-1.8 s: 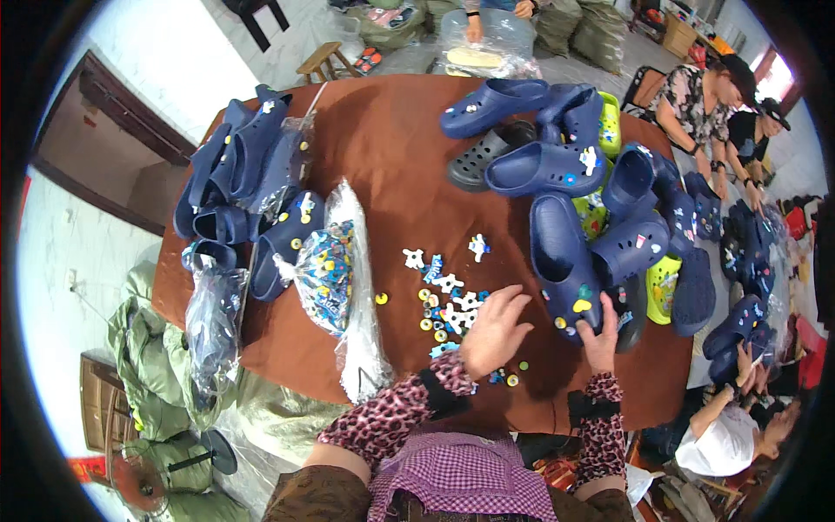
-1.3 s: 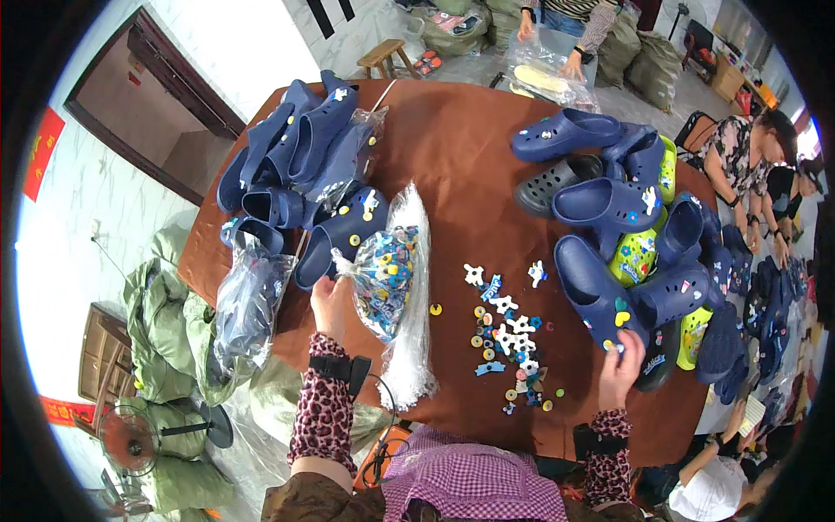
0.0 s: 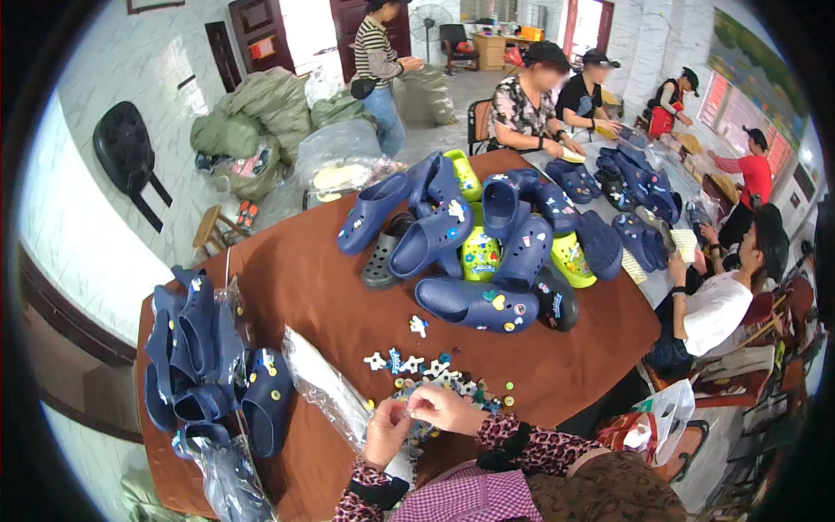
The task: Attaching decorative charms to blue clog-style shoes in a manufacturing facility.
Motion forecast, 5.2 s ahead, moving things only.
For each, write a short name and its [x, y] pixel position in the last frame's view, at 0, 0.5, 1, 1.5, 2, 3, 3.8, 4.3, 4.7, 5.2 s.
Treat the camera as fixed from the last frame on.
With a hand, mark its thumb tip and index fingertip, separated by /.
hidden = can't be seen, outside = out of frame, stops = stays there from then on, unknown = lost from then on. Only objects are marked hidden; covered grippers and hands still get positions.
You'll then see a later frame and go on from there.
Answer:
left hand: [409, 416]/[403, 407] [407, 413]/[401, 405] [399, 418]/[401, 405] [396, 417]/[395, 413] [391, 416]/[395, 401] [404, 419]/[401, 421] [410, 414]/[408, 402] [408, 414]/[404, 415] [399, 413]/[393, 406] [394, 413]/[394, 410]
right hand: [414, 415]/[414, 407] [413, 413]/[412, 403] [398, 402]/[399, 391] [393, 395]/[400, 393] [400, 394]/[406, 393] [419, 397]/[422, 397] [411, 404]/[415, 396] [422, 397]/[420, 389] [418, 396]/[421, 397] [421, 389]/[425, 388]

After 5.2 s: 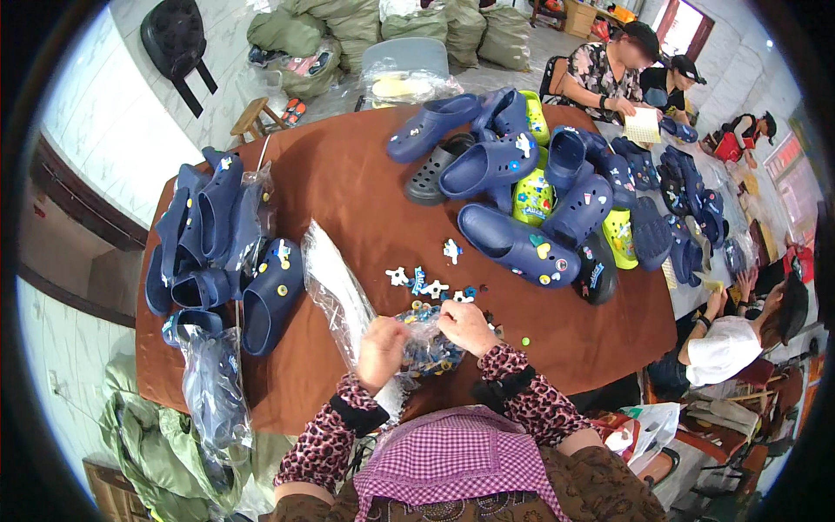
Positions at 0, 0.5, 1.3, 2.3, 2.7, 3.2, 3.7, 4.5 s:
clear plastic bag of colorful charms: [424, 342] [414, 336] [426, 343] [359, 280] [351, 275] [342, 272] [354, 266] [407, 263]
bunch of loose shoe charms: [444, 292] [444, 292] [444, 292] [444, 292] [435, 315] [456, 311] [468, 321] [486, 335]
left hand: [405, 336]/[406, 334] [366, 316]/[366, 316] [405, 403]/[396, 378] [278, 298]/[281, 284] [301, 296]/[306, 288] [264, 273]/[280, 266] [285, 226]/[299, 219] [339, 268]/[341, 260]
right hand: [439, 318]/[444, 318] [438, 309]/[438, 296] [409, 381]/[416, 376] [384, 235]/[390, 225] [404, 296]/[400, 268] [395, 339]/[383, 317] [449, 333]/[440, 318] [445, 363]/[434, 343]

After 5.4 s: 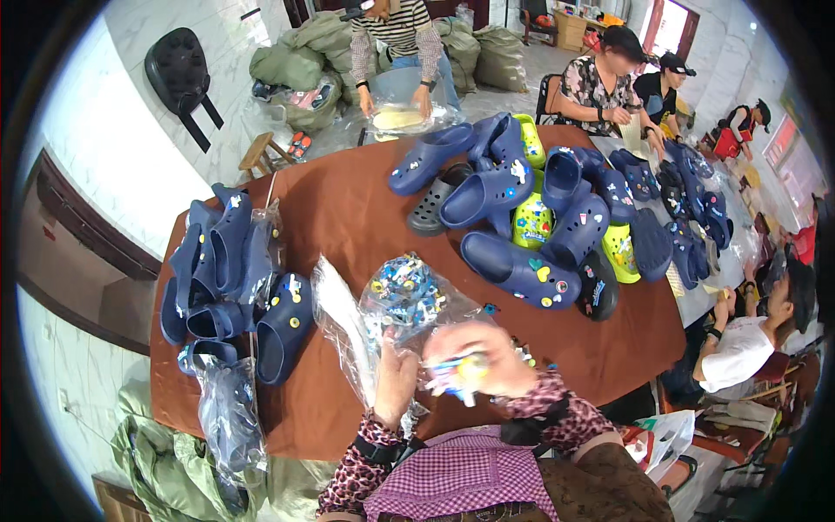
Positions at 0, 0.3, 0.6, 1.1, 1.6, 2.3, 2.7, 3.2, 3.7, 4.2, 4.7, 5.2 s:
clear plastic bag of colorful charms: [408, 303] [406, 294] [399, 298] [394, 294] [402, 294] [404, 302] [405, 294] [405, 306] [399, 310] [414, 311] stops
bunch of loose shoe charms: [457, 373] [395, 320] [486, 365] [486, 365] [486, 365] [507, 352] [565, 349] [565, 349] [565, 349] [565, 349] [527, 358] [523, 355]
left hand: [407, 355]/[384, 327] [408, 361]/[388, 336] [387, 336]/[372, 308] [349, 300]/[348, 277] [365, 306]/[362, 284] [404, 378]/[399, 376] [366, 327]/[370, 319] [356, 348]/[365, 340] [331, 333]/[345, 334] [362, 357]/[372, 359] [483, 400]/[479, 352] [499, 368]/[489, 348]
right hand: [449, 362]/[441, 344] [392, 321]/[381, 304] [424, 302]/[404, 287] [418, 372]/[406, 370] [438, 335]/[433, 329] [479, 331]/[478, 325] [443, 305]/[443, 304] [454, 281]/[454, 286] [443, 308]/[437, 312] [525, 320]/[517, 312] [521, 386]/[533, 350] [499, 375]/[506, 348]

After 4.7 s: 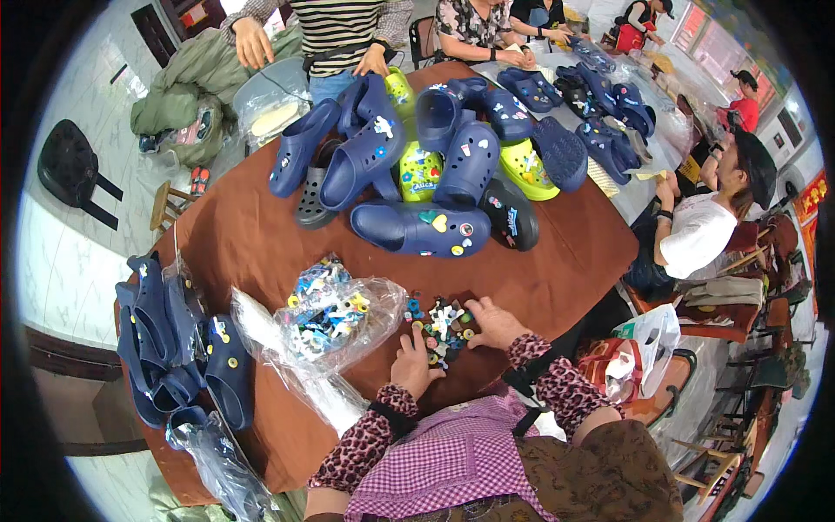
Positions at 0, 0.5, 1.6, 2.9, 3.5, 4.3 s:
bunch of loose shoe charms: [444, 328] [438, 326] [288, 360] hidden hidden hidden
left hand: [440, 372]/[414, 326] [442, 336]/[427, 318] [306, 339]/[302, 325] [430, 347]/[426, 331] [433, 331]/[433, 323] [309, 395]/[307, 386]
right hand: [473, 345]/[471, 305] [445, 343]/[443, 312] [368, 305]/[358, 292] [454, 326]/[449, 308] [439, 336]/[435, 319] [450, 329]/[446, 321]

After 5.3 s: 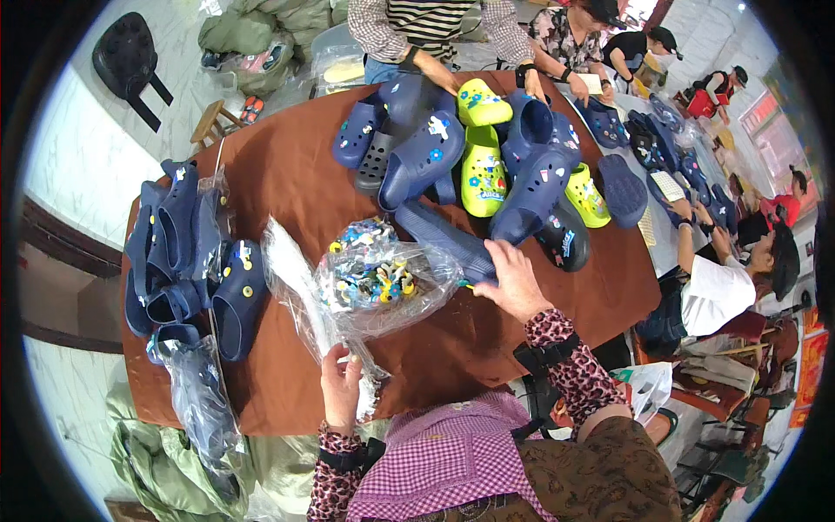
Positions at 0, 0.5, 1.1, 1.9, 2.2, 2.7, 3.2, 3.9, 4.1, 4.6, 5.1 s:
clear plastic bag of colorful charms: [376, 274] [376, 274] [376, 274] [360, 265] [337, 250] [333, 261] [330, 259] [342, 259] [345, 260] [336, 266] [360, 273]
navy clog with heart charms: [450, 244] [461, 253] [526, 265] [533, 292] [449, 369] [470, 349] [426, 354] [416, 414] [520, 297] [436, 396] [524, 297]
left hand: [356, 357]/[342, 346] [372, 356]/[321, 344] [326, 425]/[299, 419] [350, 284]/[347, 283] [312, 259]/[316, 257] [320, 262]/[320, 264] [319, 257]/[321, 261] [314, 262]/[317, 267] [310, 266]/[317, 269] [300, 261]/[302, 264] [345, 316]/[336, 302]
right hand: [479, 284]/[488, 244] [497, 287]/[495, 252] [559, 308]/[559, 265] [562, 316]/[559, 276] [485, 387]/[470, 350] [508, 371]/[496, 336] [464, 372]/[455, 334] [452, 417]/[417, 394] [552, 327]/[540, 293] [472, 406]/[430, 376] [605, 242]/[603, 238]

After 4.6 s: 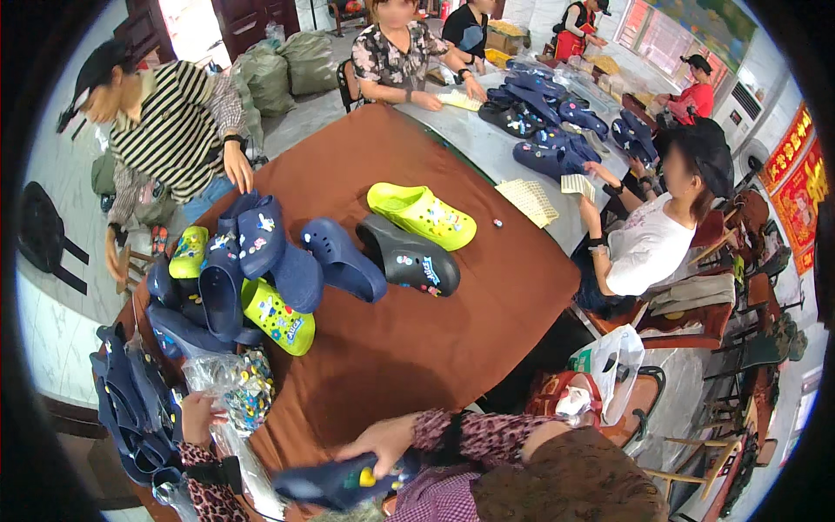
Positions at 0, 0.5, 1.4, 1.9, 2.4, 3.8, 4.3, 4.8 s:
clear plastic bag of colorful charms: [236, 389] [254, 389] [256, 395] [256, 395] [256, 390] [327, 442] [323, 414] [303, 445]
navy clog with heart charms: [342, 480] [400, 358] stops
small white charm: [497, 223] [497, 223] [352, 322] [238, 397] hidden hidden hidden hidden
left hand: [208, 395]/[214, 395] [261, 428]/[251, 417] [302, 462]/[287, 462] [264, 450]/[262, 440] [237, 419]/[234, 410] [325, 430]/[286, 414] [323, 417]/[294, 403] [311, 410]/[291, 395]
right hand: [384, 477]/[341, 460] [485, 252]/[484, 248] [479, 209]/[477, 206] [248, 394]/[238, 393] [272, 367]/[274, 361] [326, 413]/[320, 408] [267, 471]/[262, 470] [274, 430]/[252, 407]

